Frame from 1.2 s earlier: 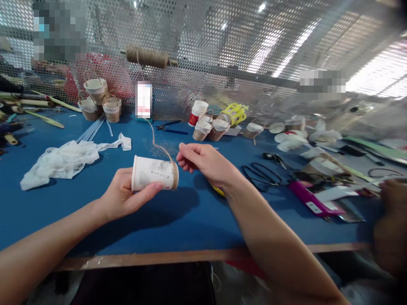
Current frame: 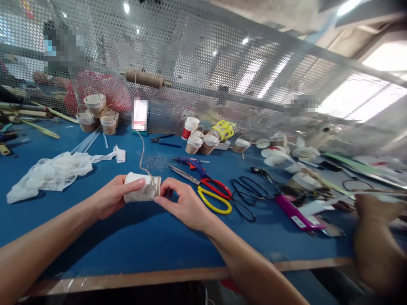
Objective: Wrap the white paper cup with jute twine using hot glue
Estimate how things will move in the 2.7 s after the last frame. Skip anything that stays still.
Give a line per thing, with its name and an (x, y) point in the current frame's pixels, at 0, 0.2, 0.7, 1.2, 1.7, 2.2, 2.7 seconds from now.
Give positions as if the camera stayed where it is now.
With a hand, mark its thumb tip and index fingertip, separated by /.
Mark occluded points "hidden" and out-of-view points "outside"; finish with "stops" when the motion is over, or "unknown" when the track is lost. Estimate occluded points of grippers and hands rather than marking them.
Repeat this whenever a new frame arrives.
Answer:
white paper cup: (142, 187) (143, 186) (147, 194) (146, 197) (149, 199) (146, 192) (144, 189)
jute twine strand: (141, 163) (141, 161) (139, 164) (138, 164) (140, 164) (133, 160) (131, 157)
left hand: (148, 180)/(155, 182) (151, 183)/(155, 185) (159, 187)/(151, 203) (153, 182)/(147, 205) (156, 187)/(153, 207) (152, 183)/(150, 201) (149, 183)/(145, 199)
right hand: (156, 199)/(162, 199) (160, 188)/(163, 186) (158, 205)/(146, 188) (156, 212)/(145, 190) (167, 189)/(148, 191) (194, 157)/(192, 156) (192, 161)/(194, 159)

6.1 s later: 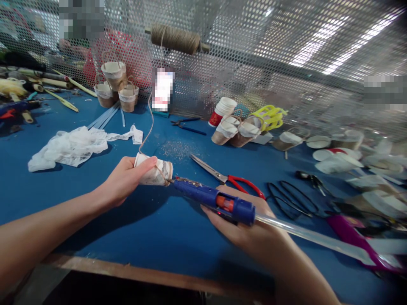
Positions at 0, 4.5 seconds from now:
blue hot glue gun: (219, 202) (221, 147)
jute twine strand: (145, 140) (151, 131)
left hand: (158, 159)/(158, 177) (158, 167)/(150, 185)
right hand: (204, 204)/(212, 212) (212, 151)/(213, 151)

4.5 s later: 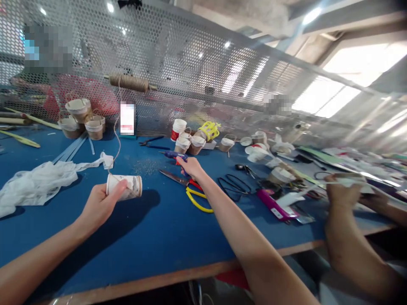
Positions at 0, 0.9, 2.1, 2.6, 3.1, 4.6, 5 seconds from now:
white paper cup: (125, 186) hidden (134, 201) (134, 200) (133, 198) (131, 200) (129, 195)
jute twine strand: (117, 156) (120, 166) (150, 155) (148, 158) (145, 160) (142, 162) (140, 161)
right hand: (174, 162)/(176, 161) (125, 188)/(127, 187) (151, 174)/(153, 176) (148, 177)/(151, 178) (146, 180)/(148, 182) (144, 181)/(145, 184) (147, 178)/(147, 181)

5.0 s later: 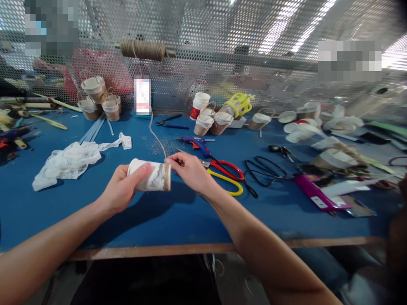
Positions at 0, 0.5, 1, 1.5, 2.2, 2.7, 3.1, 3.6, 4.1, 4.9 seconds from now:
white paper cup: (150, 175) (145, 171) (147, 169) (144, 169) (148, 169) (151, 172) (153, 178) (153, 177) (151, 176) (145, 169)
blue hot glue gun: (198, 144) (198, 144) (198, 144) (198, 144) (198, 144) (198, 144) (198, 144) (193, 141) (202, 128) (204, 171)
jute twine strand: (160, 142) (152, 144) (152, 144) (147, 142) (149, 143) (148, 144) (144, 148) (142, 147) (141, 144) (134, 141)
left hand: (152, 166)/(152, 176) (149, 157)/(150, 166) (149, 163)/(154, 170) (150, 162)/(154, 163) (154, 169)/(159, 166) (158, 172)/(161, 176) (160, 173)/(160, 185) (158, 172)/(161, 182) (158, 170)/(161, 180) (151, 160)/(155, 169)
right hand: (167, 160)/(167, 163) (158, 175)/(165, 176) (161, 173)/(168, 174) (161, 176)/(166, 175) (163, 174)/(169, 174) (172, 157)/(167, 159) (164, 167)/(149, 170) (196, 140)/(198, 143) (200, 141)/(200, 139) (194, 183)/(201, 188)

